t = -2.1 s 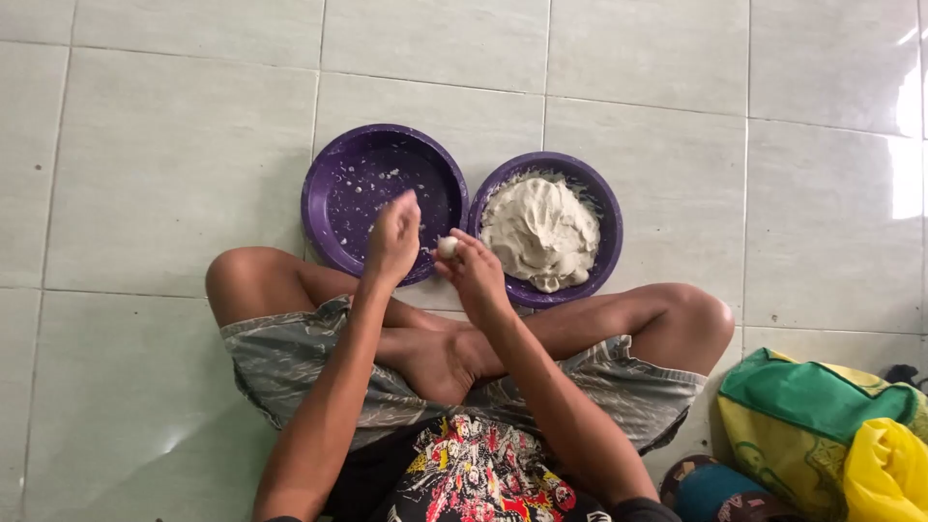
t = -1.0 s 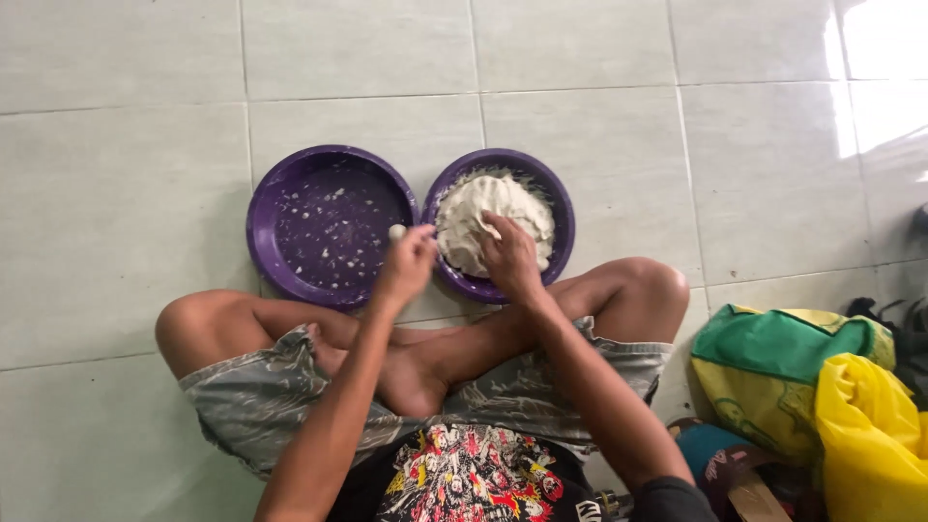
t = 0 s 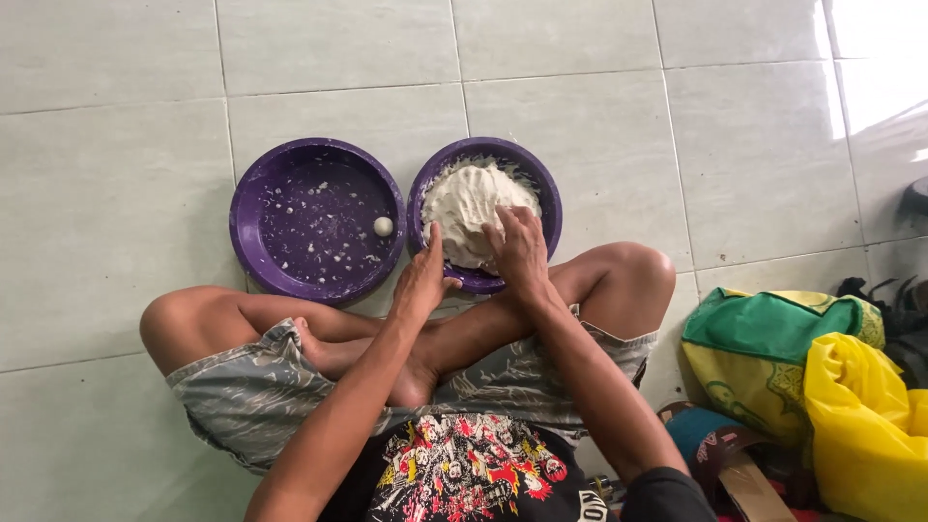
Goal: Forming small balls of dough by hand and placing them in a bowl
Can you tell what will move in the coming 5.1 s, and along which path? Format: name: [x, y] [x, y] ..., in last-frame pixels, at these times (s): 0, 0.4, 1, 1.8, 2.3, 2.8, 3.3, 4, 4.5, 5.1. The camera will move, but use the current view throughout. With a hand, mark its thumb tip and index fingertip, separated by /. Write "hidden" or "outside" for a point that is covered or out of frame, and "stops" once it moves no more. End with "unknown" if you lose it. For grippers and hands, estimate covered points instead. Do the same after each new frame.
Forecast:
small white dough ball: hidden hidden hidden hidden hidden hidden [475, 230] [450, 245] stops
left hand: [457, 287]/[431, 228] [463, 283]/[437, 220] [459, 287]/[437, 228] [466, 287]/[443, 230] [462, 285]/[442, 231] [464, 284]/[445, 230] [464, 257]/[439, 218] [452, 254]/[449, 242] [447, 240]/[451, 224] [469, 251]/[457, 220]
right hand: [484, 225]/[498, 210] [467, 231]/[476, 233] [465, 236]/[485, 216] [472, 242]/[492, 228] [500, 200]/[505, 214] [502, 200]/[496, 232] [499, 213]/[473, 204] [497, 208]/[491, 206] [456, 237]/[457, 229] [463, 239]/[464, 231]

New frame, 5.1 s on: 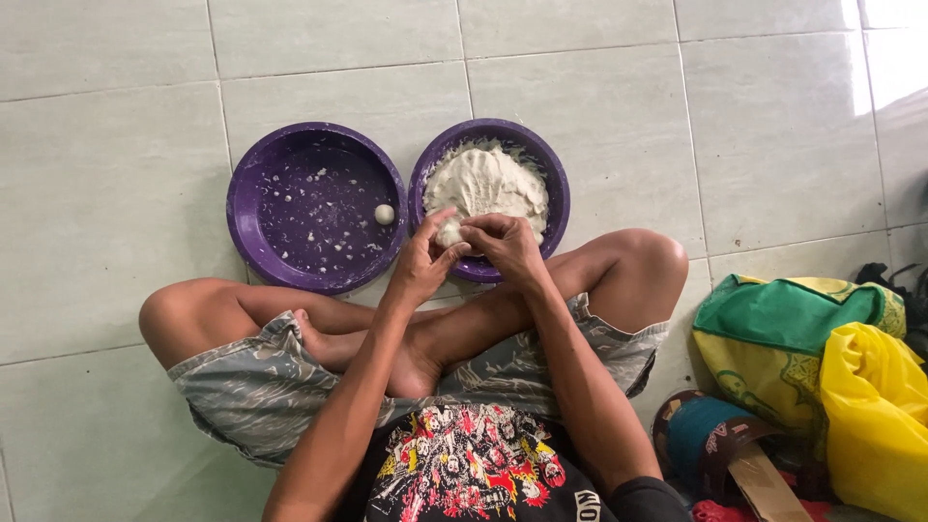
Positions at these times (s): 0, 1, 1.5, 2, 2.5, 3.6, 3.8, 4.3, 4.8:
small white dough ball: [448, 235] [440, 234] [445, 235] [431, 236] [438, 244] [450, 270] [453, 275] [436, 258] [422, 243]
left hand: [468, 244]/[455, 212] [453, 236]/[450, 221] [453, 241]/[455, 214] [440, 237]/[445, 227] [475, 235]/[464, 206] [423, 216]/[421, 168] [435, 230]/[428, 181] [445, 232]/[430, 186] [398, 218]/[428, 193]
right hand: [462, 231]/[462, 223] [491, 222]/[489, 216] [457, 237]/[458, 228] [482, 225]/[484, 222] [487, 195]/[472, 179] [470, 222]/[448, 190] [498, 208]/[469, 163] [492, 196]/[478, 167] [479, 210]/[480, 208]

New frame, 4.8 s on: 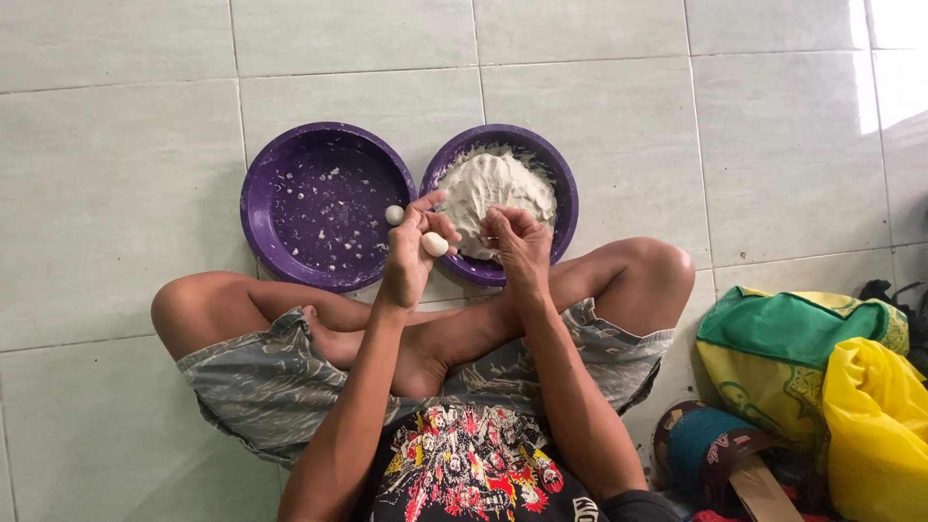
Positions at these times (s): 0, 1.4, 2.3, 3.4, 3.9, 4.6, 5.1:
small white dough ball: [434, 244] hidden [456, 268] [459, 281] [455, 285] [449, 290] [449, 289]
left hand: [411, 218]/[441, 194] [430, 220]/[428, 184] [449, 235]/[439, 189] [428, 257]/[433, 178] [405, 225]/[402, 153] [392, 255]/[405, 172] [415, 246]/[413, 174]
right hand: [492, 213]/[492, 211] [446, 225]/[441, 198] [474, 222]/[455, 181] [495, 211]/[476, 168] [474, 249]/[453, 205] [479, 243]/[457, 195] [518, 217]/[486, 161]

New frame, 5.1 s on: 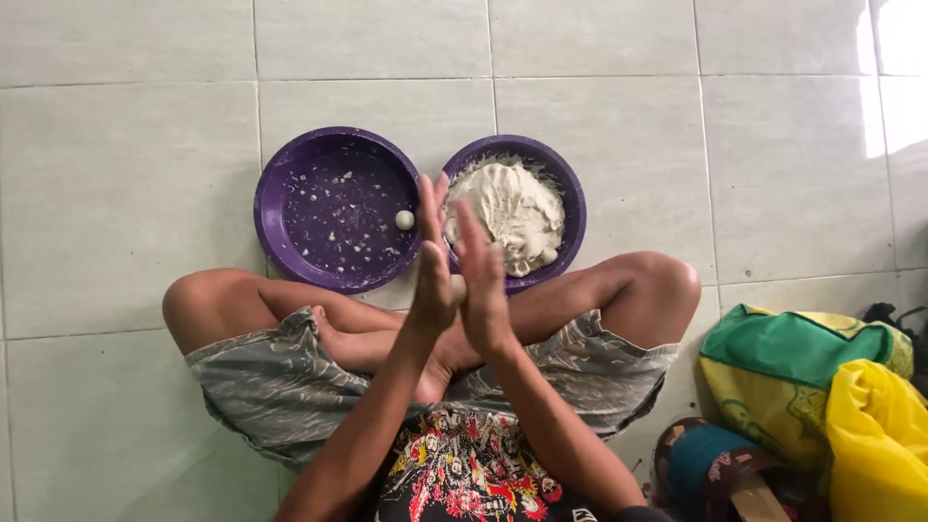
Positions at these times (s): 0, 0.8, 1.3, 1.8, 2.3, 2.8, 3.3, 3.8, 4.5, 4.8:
left hand: [425, 245]/[424, 175] [402, 240]/[425, 172] [436, 259]/[446, 196] [431, 241]/[436, 183] [427, 230]/[424, 182] [452, 253]/[449, 205] [461, 249]/[455, 203] [405, 215]/[412, 189] [441, 217]/[452, 192] [442, 217]/[453, 191]
right hand: [526, 219]/[496, 163] [488, 235]/[464, 202] [495, 221]/[471, 191] [475, 236]/[453, 202] [476, 228]/[450, 190] [495, 210]/[472, 178] [508, 204]/[480, 173] [498, 206]/[487, 204] [507, 205]/[506, 222] [511, 201]/[501, 225]

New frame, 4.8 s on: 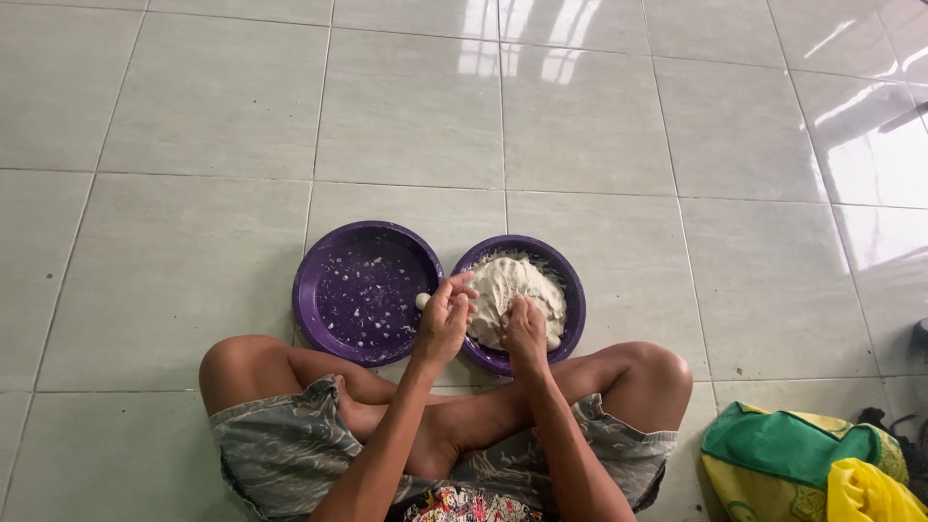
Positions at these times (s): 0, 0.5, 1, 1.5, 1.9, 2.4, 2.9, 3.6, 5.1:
left hand: [460, 299]/[472, 278] [467, 296]/[479, 275] [465, 296]/[477, 275] [498, 291]/[490, 266] [473, 292]/[469, 254] [469, 293]/[462, 256] [476, 304]/[466, 262] [470, 304]/[462, 268] [467, 291]/[461, 250]
right hand: [521, 290]/[512, 310] [504, 313]/[502, 316] [494, 318]/[500, 326] [520, 283]/[516, 261] [504, 310]/[488, 286] [508, 303]/[486, 274] [519, 278]/[494, 252] [499, 306]/[479, 284] [497, 310]/[477, 285]

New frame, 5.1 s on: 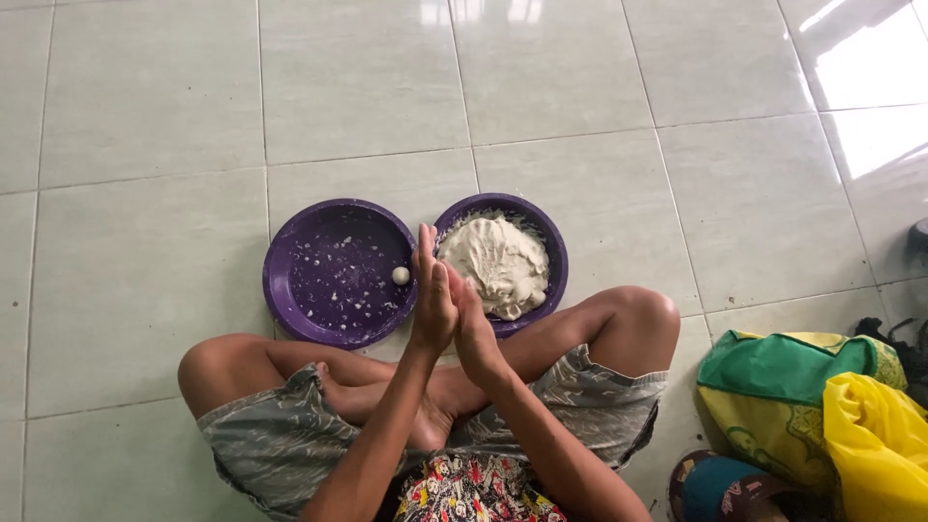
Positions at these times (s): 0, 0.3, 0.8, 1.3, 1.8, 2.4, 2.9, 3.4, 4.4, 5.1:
small white dough ball: hidden [463, 302] [439, 313] [445, 314] [446, 311] [460, 311] hidden hidden hidden [448, 310]
left hand: [434, 264]/[424, 222] [434, 272]/[428, 230] [402, 257]/[405, 212] [437, 285]/[439, 241] [417, 271]/[421, 222] [449, 289]/[443, 249] [441, 282]/[435, 240] [429, 276]/[423, 239] [445, 285]/[439, 246] [421, 276]/[422, 234]
right hand: [468, 280]/[447, 256] [489, 252]/[460, 222] [452, 284]/[427, 260] [466, 276]/[442, 248] [492, 252]/[460, 224] [477, 254]/[452, 229] [450, 280]/[429, 258] [454, 280]/[431, 257] [479, 264]/[458, 239] [474, 268]/[451, 244]

